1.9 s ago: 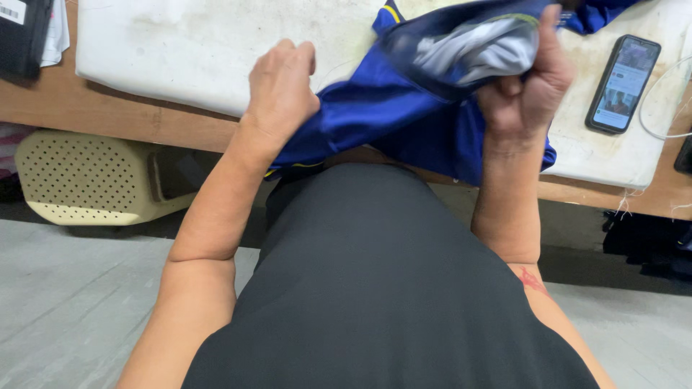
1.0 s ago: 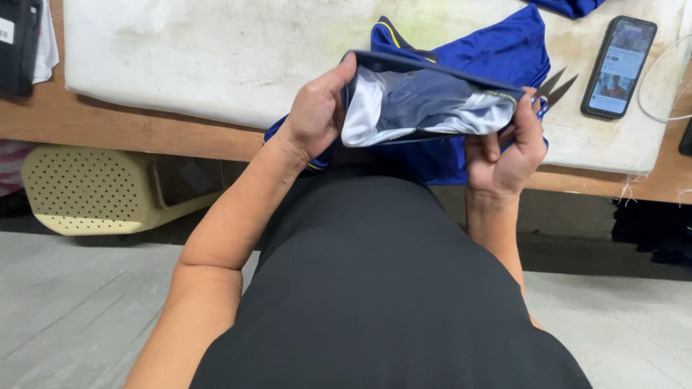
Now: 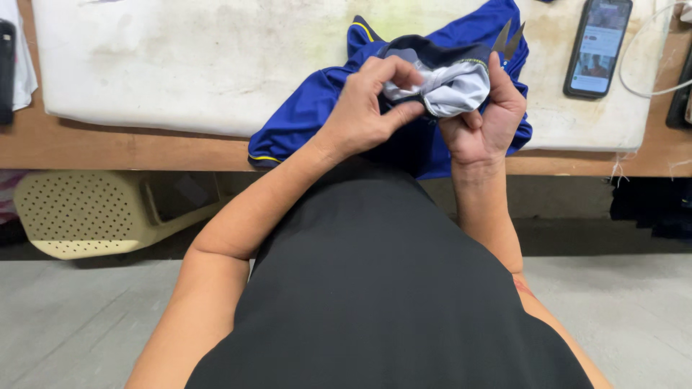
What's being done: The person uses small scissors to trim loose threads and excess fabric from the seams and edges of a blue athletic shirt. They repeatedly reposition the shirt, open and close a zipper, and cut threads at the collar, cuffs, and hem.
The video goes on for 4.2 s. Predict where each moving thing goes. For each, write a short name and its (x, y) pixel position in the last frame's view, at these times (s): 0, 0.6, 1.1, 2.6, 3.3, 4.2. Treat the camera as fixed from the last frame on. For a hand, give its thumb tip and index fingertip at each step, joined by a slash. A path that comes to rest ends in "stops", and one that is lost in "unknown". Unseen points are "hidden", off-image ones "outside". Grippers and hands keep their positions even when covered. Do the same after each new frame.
blue athletic shirt: (416, 86) (424, 90) (433, 81) (427, 85) stops
small blue-handled thread snips: (505, 52) (461, 95) (424, 107) (428, 113) (422, 106) (422, 108)
left hand: (426, 110)/(422, 69) (406, 97)/(406, 92) (406, 104)/(411, 96) (405, 114)/(409, 105) (391, 105)/(395, 99) (394, 106)/(398, 102)
right hand: (503, 57)/(484, 75) (444, 85)/(445, 77) (429, 106)/(421, 116) (425, 113)/(433, 117) (415, 108)/(424, 108) (404, 111)/(424, 107)

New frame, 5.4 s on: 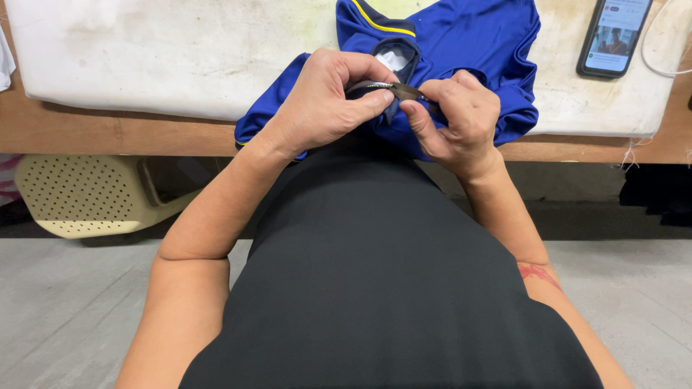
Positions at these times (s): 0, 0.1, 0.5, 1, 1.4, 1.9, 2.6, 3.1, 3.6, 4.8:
small blue-handled thread snips: (417, 96) (417, 97) (427, 92) (420, 101) (451, 92) (417, 78) (419, 95) stops
left hand: (390, 95)/(396, 89) (390, 95)/(396, 91) (382, 94)/(383, 69) (383, 92)/(395, 79) (383, 84)/(393, 82) (380, 88)/(383, 75) (382, 77)/(383, 72) (383, 79)/(386, 74) (388, 84)/(389, 77) (374, 75)/(384, 72)
right hand: (400, 100)/(421, 95) (399, 100)/(422, 96) (419, 91)/(429, 98) (411, 99)/(425, 105) (426, 89)/(431, 92) (391, 90)/(400, 67) (400, 93)/(416, 88) (394, 89)/(412, 89) (396, 90)/(414, 90) (412, 92)/(418, 92)

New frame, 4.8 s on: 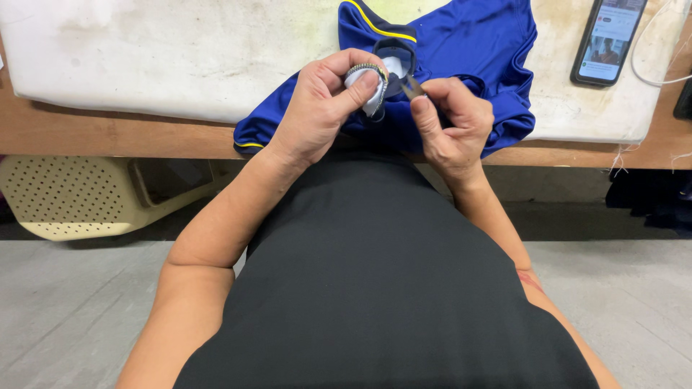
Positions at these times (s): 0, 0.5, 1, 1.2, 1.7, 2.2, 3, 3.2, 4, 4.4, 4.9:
blue athletic shirt: (422, 65) (424, 68) (423, 64) (421, 66) (401, 84) (474, 9) (303, 45) (306, 46) (304, 50) (303, 52) (318, 49)
small blue-handled thread snips: (417, 94) (398, 100) (405, 91) (398, 101) (499, 16) (464, 52) (407, 109) (421, 96) (420, 84) (432, 80) (481, 69)
left hand: (376, 77)/(385, 74) (380, 85)/(387, 84) (374, 93)/(372, 74) (377, 93)/(377, 84) (282, 78)/(268, 55) outside (371, 96)/(373, 82) (377, 101)/(379, 83) (373, 62)/(374, 86) (373, 67)/(381, 91) (319, 88)/(307, 77)
right hand: (413, 95)/(419, 95) (397, 101)/(399, 105) (397, 96)/(407, 92) (382, 106)/(402, 98) (471, 25)/(509, 11) outside (376, 116)/(388, 95) (399, 100)/(404, 84) (414, 89)/(399, 98) (424, 87)/(416, 97) (455, 72)/(457, 66)

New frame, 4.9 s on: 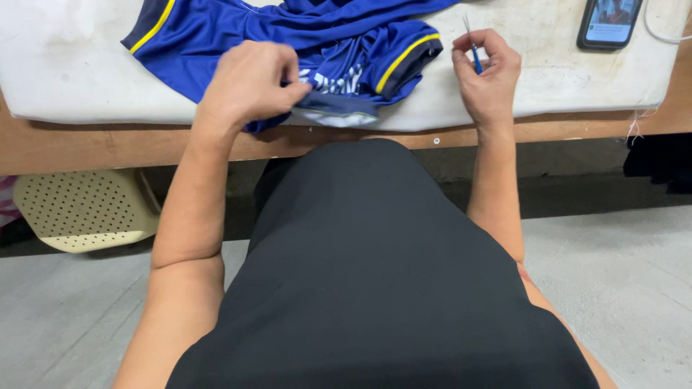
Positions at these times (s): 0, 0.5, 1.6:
blue athletic shirt: (303, 45) (289, 54) (283, 56)
small blue-handled thread snips: (474, 50) (450, 51) (432, 81)
left hand: (308, 85)/(295, 75) (408, 71)/(412, 37) (406, 78)/(407, 69)
right hand: (448, 55)/(449, 49) (426, 65)/(432, 47) (421, 81)/(434, 85)

